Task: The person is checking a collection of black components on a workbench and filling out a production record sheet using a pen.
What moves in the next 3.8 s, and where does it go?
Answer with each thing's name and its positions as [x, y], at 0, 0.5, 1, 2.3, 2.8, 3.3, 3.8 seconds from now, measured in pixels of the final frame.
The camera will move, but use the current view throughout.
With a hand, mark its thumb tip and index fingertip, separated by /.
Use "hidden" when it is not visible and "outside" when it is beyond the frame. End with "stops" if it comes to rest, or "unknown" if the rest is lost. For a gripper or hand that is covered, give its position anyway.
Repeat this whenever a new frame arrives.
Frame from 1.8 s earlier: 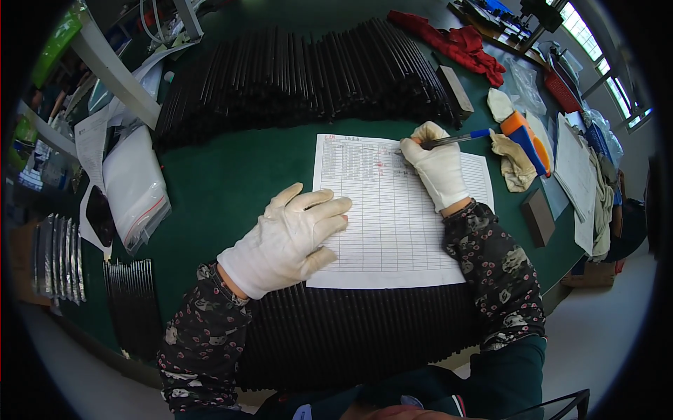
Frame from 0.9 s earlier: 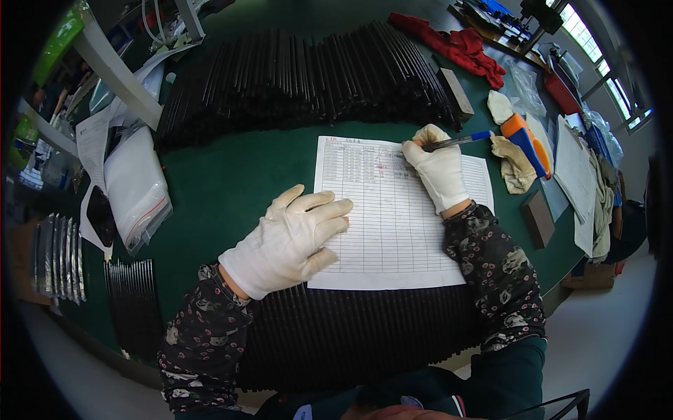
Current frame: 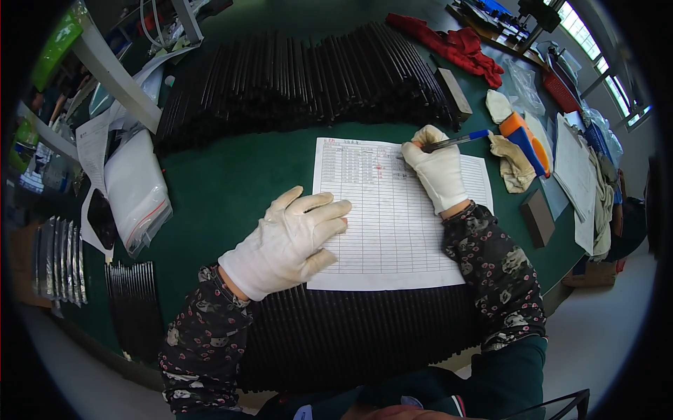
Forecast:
ballpoint pen with blue cap: [449, 143] [454, 141] [450, 141] [453, 141] [455, 138] [466, 140] [465, 140]
right hand: [404, 146]/[411, 151] [408, 145]/[413, 148] [406, 145]/[412, 149] [408, 145]/[414, 149] [418, 136]/[424, 141] [438, 130]/[442, 135] [436, 129]/[438, 134]

